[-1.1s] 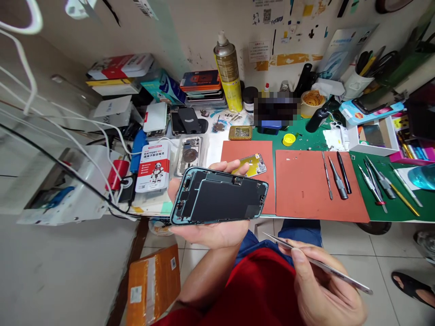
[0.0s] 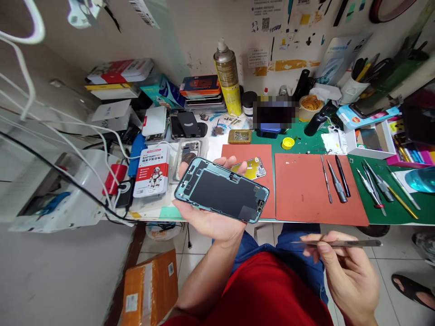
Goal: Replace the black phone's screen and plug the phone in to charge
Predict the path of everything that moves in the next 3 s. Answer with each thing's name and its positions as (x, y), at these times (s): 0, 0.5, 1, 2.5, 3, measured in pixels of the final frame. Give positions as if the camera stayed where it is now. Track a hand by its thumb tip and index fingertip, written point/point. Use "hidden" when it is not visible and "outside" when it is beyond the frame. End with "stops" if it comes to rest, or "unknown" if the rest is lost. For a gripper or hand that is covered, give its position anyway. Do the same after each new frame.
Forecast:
phone screen assembly with blue-edged frame: (222, 190) (224, 191) (225, 195) (224, 211) (221, 192)
long silver tweezers: (336, 244) (344, 242) (323, 276) (311, 272) (345, 241)
left hand: (167, 200)/(189, 163) (165, 200)/(196, 162) (162, 210)/(193, 165) (157, 235)/(182, 188) (169, 193)/(190, 160)
right hand: (319, 244)/(321, 242) (330, 239)/(331, 238) (305, 254)/(309, 247) (299, 246)/(300, 239) (340, 237)/(331, 235)

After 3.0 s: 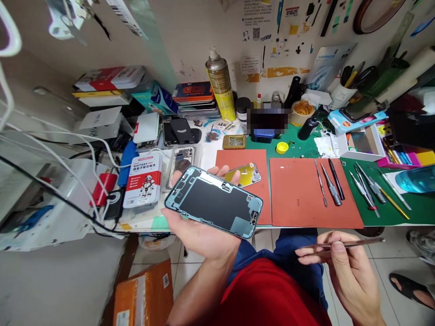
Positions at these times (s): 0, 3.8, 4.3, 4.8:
phone screen assembly with blue-edged frame: (214, 202) hidden hidden (230, 200)
long silver tweezers: (342, 244) (313, 179) stops

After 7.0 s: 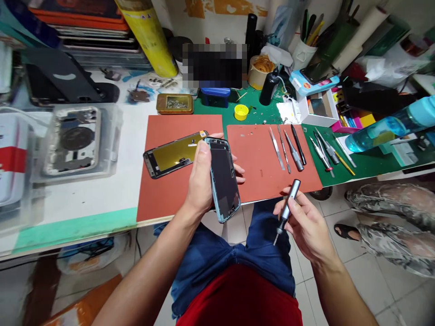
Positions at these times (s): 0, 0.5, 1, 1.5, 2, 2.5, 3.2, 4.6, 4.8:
dark gray pen-shaped electric screwdriver: (287, 209) (290, 203) (290, 200) (289, 201) (289, 201) (297, 197) (280, 194) stops
left hand: (203, 139)/(223, 137) (204, 137)/(224, 135) (204, 135)/(225, 136) (204, 136)/(223, 134) (204, 135)/(225, 135) (209, 141)/(223, 138) (214, 144)/(225, 137) (216, 147)/(225, 138) (217, 147)/(224, 137)
right hand: (288, 198)/(282, 192) (292, 201)/(290, 193) (293, 200)/(290, 194) (295, 198)/(289, 194) (295, 198)/(289, 195) (288, 198)/(291, 196) (272, 192)/(273, 191) stops

